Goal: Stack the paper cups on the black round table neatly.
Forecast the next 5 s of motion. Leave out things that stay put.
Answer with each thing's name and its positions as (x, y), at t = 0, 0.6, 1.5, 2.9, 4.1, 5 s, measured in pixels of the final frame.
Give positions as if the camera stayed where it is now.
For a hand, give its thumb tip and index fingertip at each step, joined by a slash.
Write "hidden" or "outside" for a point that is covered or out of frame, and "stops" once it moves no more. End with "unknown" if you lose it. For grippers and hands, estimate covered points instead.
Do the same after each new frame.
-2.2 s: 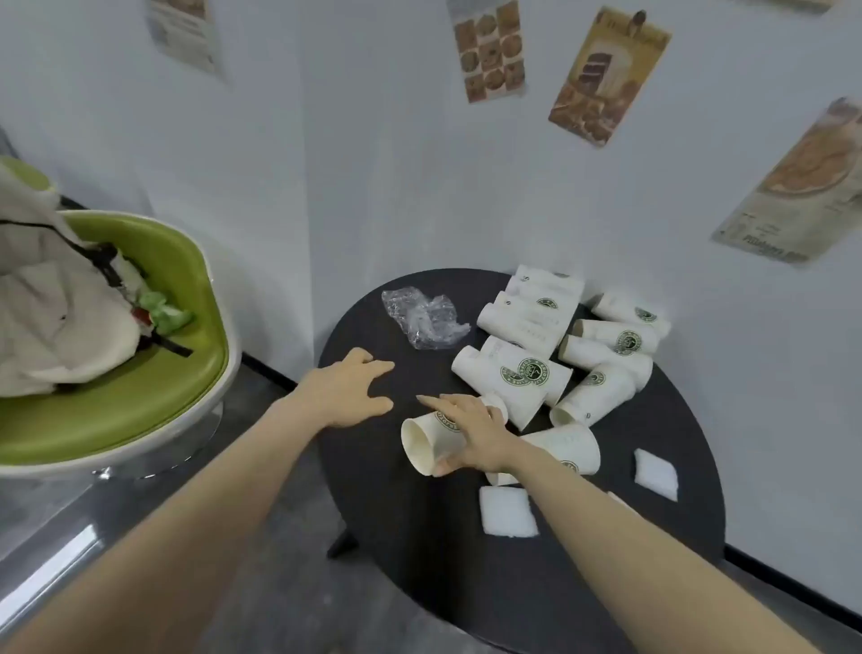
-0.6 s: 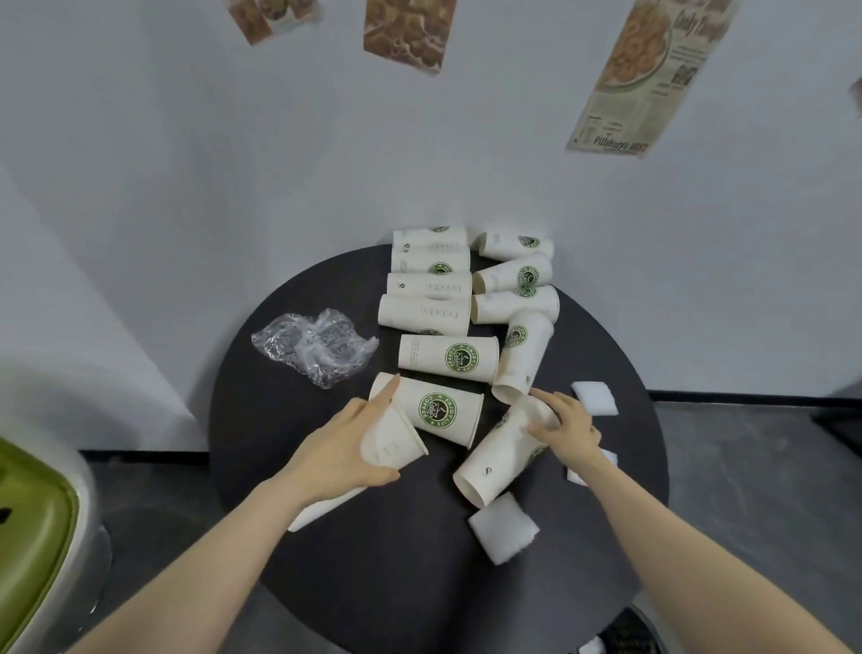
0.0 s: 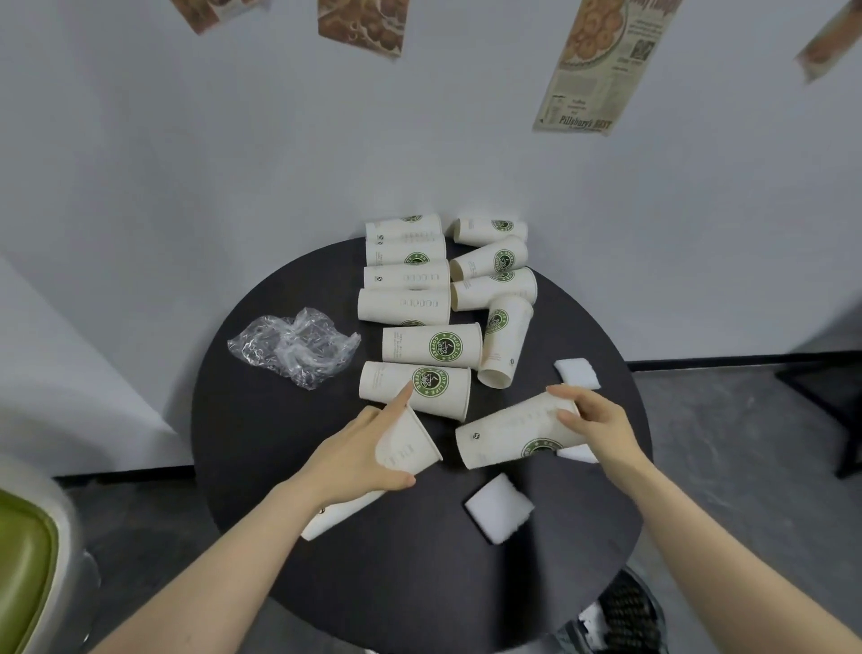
white paper cup with green logo: (373, 472) (344, 489) (314, 462) (339, 448) (321, 429) (339, 429)
white paper cup with green logo: (519, 432) (454, 453) (388, 427) hidden hidden hidden
white paper cup with green logo: (416, 387) (416, 387) (414, 395) (418, 406) (396, 383) hidden
white paper cup with green logo: (432, 345) (432, 345) (432, 345) (432, 345) (454, 352) (434, 382)
left hand: (415, 477)/(412, 379) (399, 507)/(399, 401) (389, 459)/(378, 376) (421, 442)/(406, 356) (400, 415)/(377, 333) (423, 426)/(406, 339)
right hand: (559, 415)/(548, 393) (488, 442)/(479, 409) (452, 417)/(445, 388) (453, 373)/(456, 346) (499, 341)/(490, 315) (449, 367)/(433, 348)

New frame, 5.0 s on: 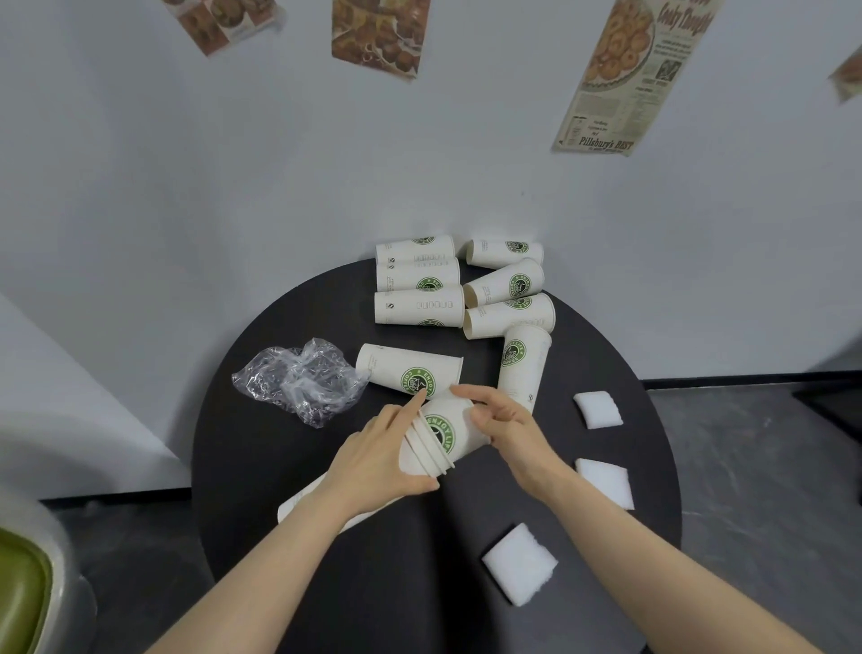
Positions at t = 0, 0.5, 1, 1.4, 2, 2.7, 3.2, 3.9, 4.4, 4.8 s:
white paper cup with green logo: (350, 483) (345, 477) (325, 484) (339, 503) (321, 533) (352, 584) (414, 498) (444, 480) (435, 511) (418, 524)
white paper cup with green logo: (451, 427) (426, 429) (409, 427) (417, 431) (407, 440) hidden hidden hidden hidden hidden
white paper cup with green logo: (409, 371) (409, 371) (395, 359) (452, 374) (454, 439) (456, 633) (561, 420) (597, 361) (620, 420) (617, 459)
white paper cup with green logo: (523, 365) (523, 365) (523, 365) (523, 365) (523, 365) (523, 365) (523, 365) (524, 382) (538, 375) (545, 392)
left hand: (440, 479)/(422, 382) (433, 466)/(412, 382) (414, 466)/(389, 377) (425, 474)/(400, 383) (416, 483)/(385, 379) (463, 539)/(439, 420) (497, 453)/(460, 362) (509, 428)/(469, 356) (511, 454)/(474, 374) (508, 470)/(473, 383)
right hand: (469, 414)/(451, 394) (455, 400)/(453, 376) (443, 398)/(434, 373) (497, 387)/(498, 354) (521, 394)/(516, 353) (469, 475)/(459, 427) (497, 411)/(487, 372) (539, 365)/(527, 345) (573, 365)/(564, 340) (596, 383)/(584, 350)

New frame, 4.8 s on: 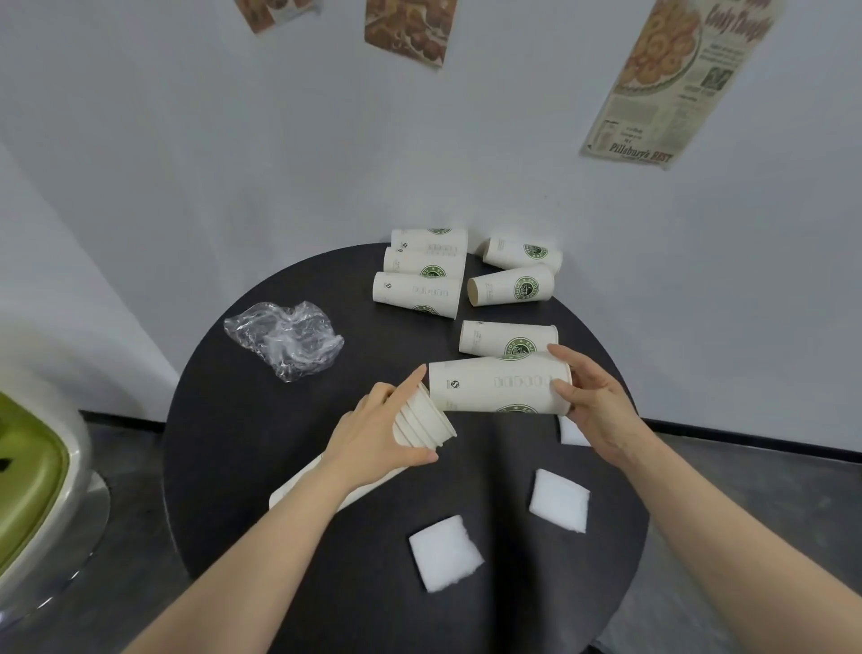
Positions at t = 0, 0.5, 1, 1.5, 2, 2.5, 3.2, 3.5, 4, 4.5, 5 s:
white paper cup with green logo: (333, 479) (338, 471) (359, 430) (376, 414) (378, 401) (376, 409) (374, 406) (373, 398) stops
white paper cup with green logo: (498, 386) (486, 396) (468, 382) (469, 351) (465, 338) (468, 344) hidden hidden hidden hidden hidden
white paper cup with green logo: (509, 340) (509, 340) (509, 340) (509, 332) (503, 331) (518, 328) (478, 346) (457, 357) (451, 357) stops
white paper cup with green logo: (510, 286) (510, 286) (510, 286) (510, 286) (510, 286) (510, 286) (510, 286) (510, 286) (510, 286) (510, 285) (519, 304)
left hand: (437, 451)/(421, 360) (444, 451)/(430, 360) (466, 424)/(450, 336) (463, 394)/(447, 318) (460, 380)/(440, 306) (461, 384)/(443, 312) (464, 383)/(445, 312) (467, 378)/(442, 303) (453, 368)/(436, 316) stops
right hand: (551, 386)/(546, 350) (518, 392)/(510, 356) (466, 389)/(453, 358) (537, 335)/(542, 305) (531, 341)/(528, 314) (555, 325)/(555, 295) (496, 335)/(485, 310) (462, 347)/(449, 324) (504, 311)/(510, 286) (535, 294)/(532, 272) (551, 309)/(546, 288)

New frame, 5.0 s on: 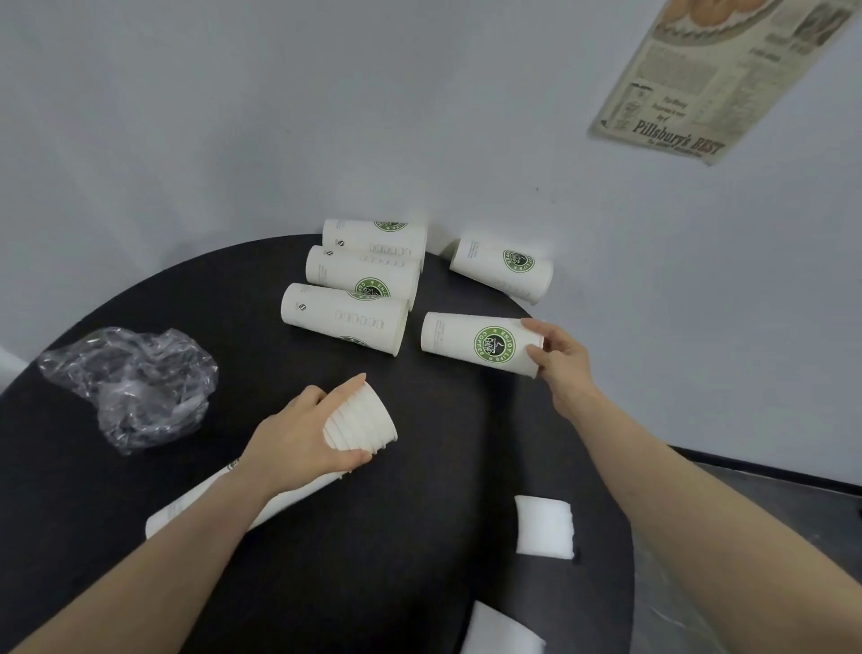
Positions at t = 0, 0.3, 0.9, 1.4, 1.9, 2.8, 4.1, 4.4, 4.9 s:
white paper cup with green logo: (225, 502) (233, 513) (246, 577) (267, 564) (264, 548) (307, 451) (254, 509) (207, 560) outside
white paper cup with green logo: (483, 342) (497, 376) (454, 428) (408, 441) (394, 423) (421, 343) (395, 377) (361, 420) hidden
white paper cup with green logo: (501, 267) (501, 267) (501, 267) (501, 267) (501, 267) (501, 267) (487, 325) (471, 360) (373, 444)
left hand: (371, 449)/(360, 367) (384, 461)/(374, 368) (392, 518)/(387, 394) (407, 517)/(379, 387) (419, 496)/(390, 358) (431, 380)/(404, 283) (397, 425)/(369, 319) (360, 477)/(338, 359) (298, 540)/(265, 404)
right hand: (527, 353)/(521, 326) (559, 372)/(551, 342) (511, 420)/(495, 391) (437, 450)/(412, 425) (404, 444)/(377, 414) (535, 295)/(538, 266) (534, 338)/(539, 295) (534, 370)/(542, 322) (451, 428)/(437, 380)

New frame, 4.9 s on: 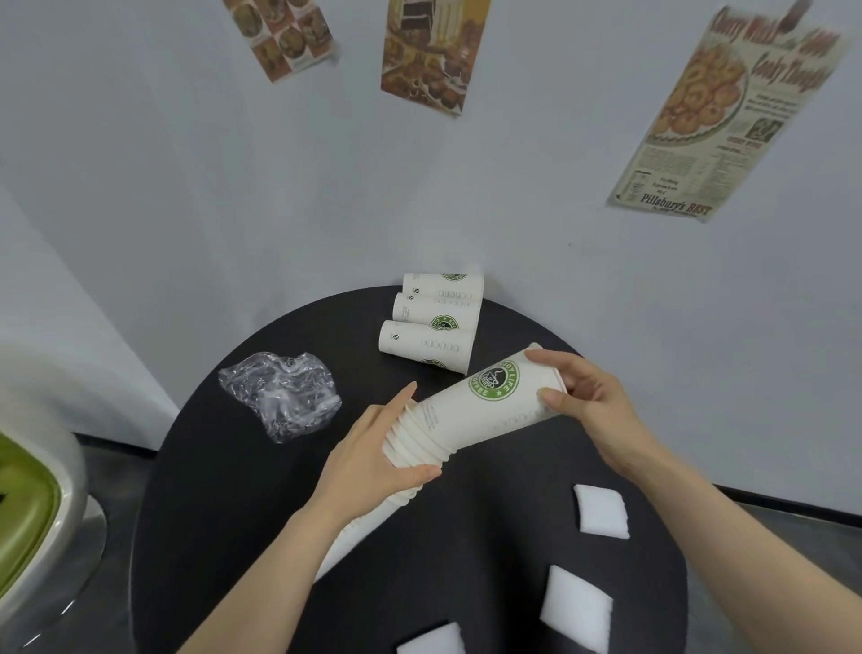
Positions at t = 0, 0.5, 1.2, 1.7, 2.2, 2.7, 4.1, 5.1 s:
white paper cup with green logo: (337, 535) (320, 528) (304, 495) (304, 470) (310, 486) (308, 509) (320, 507) (360, 450)
white paper cup with green logo: (490, 401) (458, 428) (430, 387) (414, 366) (433, 387) (430, 395) hidden hidden
white paper cup with green logo: (426, 345) (426, 345) (426, 345) (428, 345) (452, 358) (478, 356) (446, 392) (434, 349)
left hand: (439, 471)/(415, 381) (458, 490)/(435, 390) (432, 436)/(398, 348) (424, 412)/(382, 331) (438, 434)/(403, 350) (436, 442)/(400, 355) (454, 446)/(406, 350) (440, 390)/(406, 310)
right hand: (537, 394)/(528, 360) (461, 446)/(439, 406) (464, 386)/(479, 340) (456, 363)/(449, 336) (482, 362)/(480, 331) (529, 360)/(533, 313) (452, 412)/(438, 368) (477, 334)/(472, 308)

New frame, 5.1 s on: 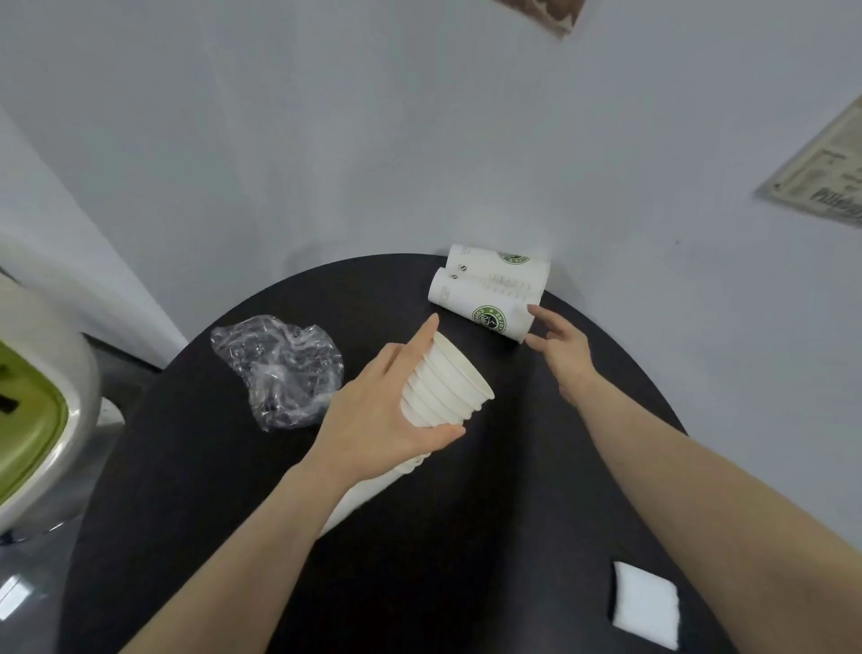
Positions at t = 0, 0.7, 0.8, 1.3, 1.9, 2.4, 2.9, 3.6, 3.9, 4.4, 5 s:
white paper cup with green logo: (337, 499) (295, 527) (293, 533) (279, 579) (264, 600) (280, 584) (309, 517) (328, 470) (319, 473) (313, 522) (270, 587)
white paper cup with green logo: (467, 367) (473, 395) (476, 404) (472, 445) hidden hidden hidden hidden hidden hidden hidden
white paper cup with green logo: (481, 303) (493, 344) (499, 351) (557, 366) (523, 421) (481, 442) (498, 383) (480, 343) (475, 348) (477, 378) (428, 413)
white paper cup with green logo: (498, 270) (498, 270) (498, 270) (498, 270) (498, 270) (498, 270) (498, 270) (498, 270) (493, 274) (514, 315) (526, 374)
left hand: (464, 428)/(437, 312) (462, 458)/(443, 341) (461, 464)/(445, 346) (463, 492)/(441, 372) (463, 514)/(443, 381) (484, 509)/(453, 373) (491, 432)/(471, 330) (478, 399)/(454, 299) (472, 407)/(449, 308) (471, 433)/(449, 328) (432, 471)/(395, 351)
right hand: (527, 343)/(527, 307) (536, 350)/(535, 315) (548, 358)/(547, 318) (633, 354)/(637, 315) (578, 403)/(572, 360) (484, 445)/(467, 407) (528, 360)/(532, 319) (532, 307)/(523, 273) (519, 308)/(513, 282) (541, 348)/(548, 309) (602, 363)/(602, 298)

